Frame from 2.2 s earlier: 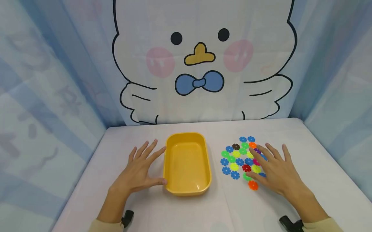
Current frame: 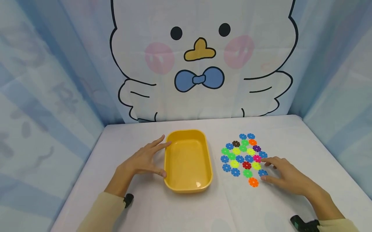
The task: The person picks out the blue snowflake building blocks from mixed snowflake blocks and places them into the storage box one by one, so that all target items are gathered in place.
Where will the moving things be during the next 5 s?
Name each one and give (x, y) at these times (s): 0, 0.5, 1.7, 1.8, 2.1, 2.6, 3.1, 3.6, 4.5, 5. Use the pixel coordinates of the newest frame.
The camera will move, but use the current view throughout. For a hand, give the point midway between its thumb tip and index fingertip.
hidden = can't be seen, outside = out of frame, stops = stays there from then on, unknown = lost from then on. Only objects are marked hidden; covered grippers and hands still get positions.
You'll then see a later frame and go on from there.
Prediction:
blue snowflake block: (263, 173) (263, 173) (264, 176) (264, 177) (262, 173) (248, 160) (231, 151) (219, 146) (197, 137) (188, 136)
right hand: (260, 170) (260, 173) (259, 179) (258, 179) (257, 175) (244, 163) (228, 155) (217, 149) (195, 140) (186, 138)

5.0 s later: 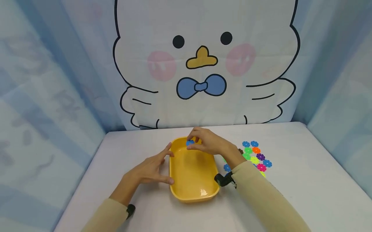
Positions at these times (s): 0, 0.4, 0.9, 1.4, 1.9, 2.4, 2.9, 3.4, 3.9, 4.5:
blue snowflake block: (190, 143) (184, 144) (181, 149) (180, 151) (180, 154) stops
right hand: (188, 145) (182, 145) (180, 150) (179, 152) (178, 155) (177, 154) (179, 154) (183, 153) (196, 150) (213, 152)

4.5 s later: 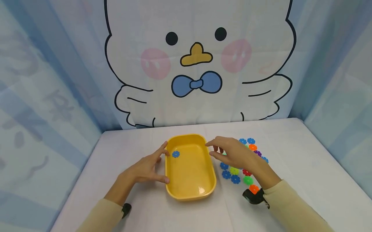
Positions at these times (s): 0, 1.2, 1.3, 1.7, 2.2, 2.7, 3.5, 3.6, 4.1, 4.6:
blue snowflake block: hidden (249, 165) (249, 165) (249, 165) (249, 165) (249, 165) (249, 163) (249, 163) (247, 164) (247, 157)
right hand: (209, 151) (241, 152) (243, 152) (246, 157) (247, 162) (247, 165) (246, 165) (245, 167) (245, 168) (245, 158)

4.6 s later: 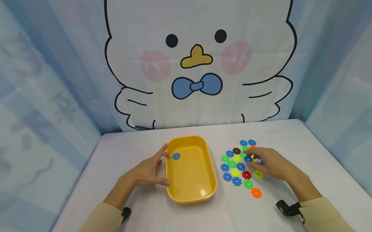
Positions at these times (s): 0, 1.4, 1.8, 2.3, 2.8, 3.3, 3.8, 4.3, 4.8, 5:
blue snowflake block: (248, 159) (225, 145) (218, 142) (209, 138) (200, 138) (193, 137) (187, 137) (180, 143) (178, 150) (177, 153)
left hand: (173, 167) (172, 161) (173, 164) (173, 166) (172, 162) (172, 159) (172, 160) (173, 160) (173, 167) (173, 167)
right hand: (246, 160) (224, 147) (217, 144) (208, 140) (199, 139) (192, 137) (185, 137) (179, 142) (177, 148) (175, 151)

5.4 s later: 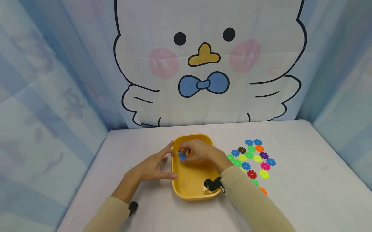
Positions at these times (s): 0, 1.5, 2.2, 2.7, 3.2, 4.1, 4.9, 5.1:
right hand: (182, 156) (183, 157) (191, 155) (201, 151) (218, 147) (235, 153) (245, 160) (247, 164)

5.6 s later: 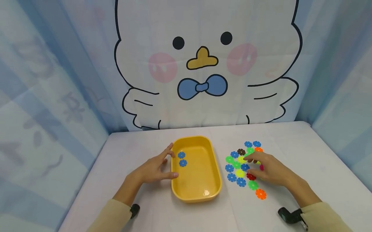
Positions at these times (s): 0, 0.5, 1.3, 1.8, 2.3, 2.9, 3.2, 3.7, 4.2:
blue snowflake block: (245, 168) (245, 168) (244, 166) (244, 167) (246, 167) (248, 167) (248, 168) (245, 166) (239, 161)
right hand: (246, 166) (244, 166) (243, 167) (243, 167) (243, 167) (242, 168) (244, 170) (242, 167) (237, 163)

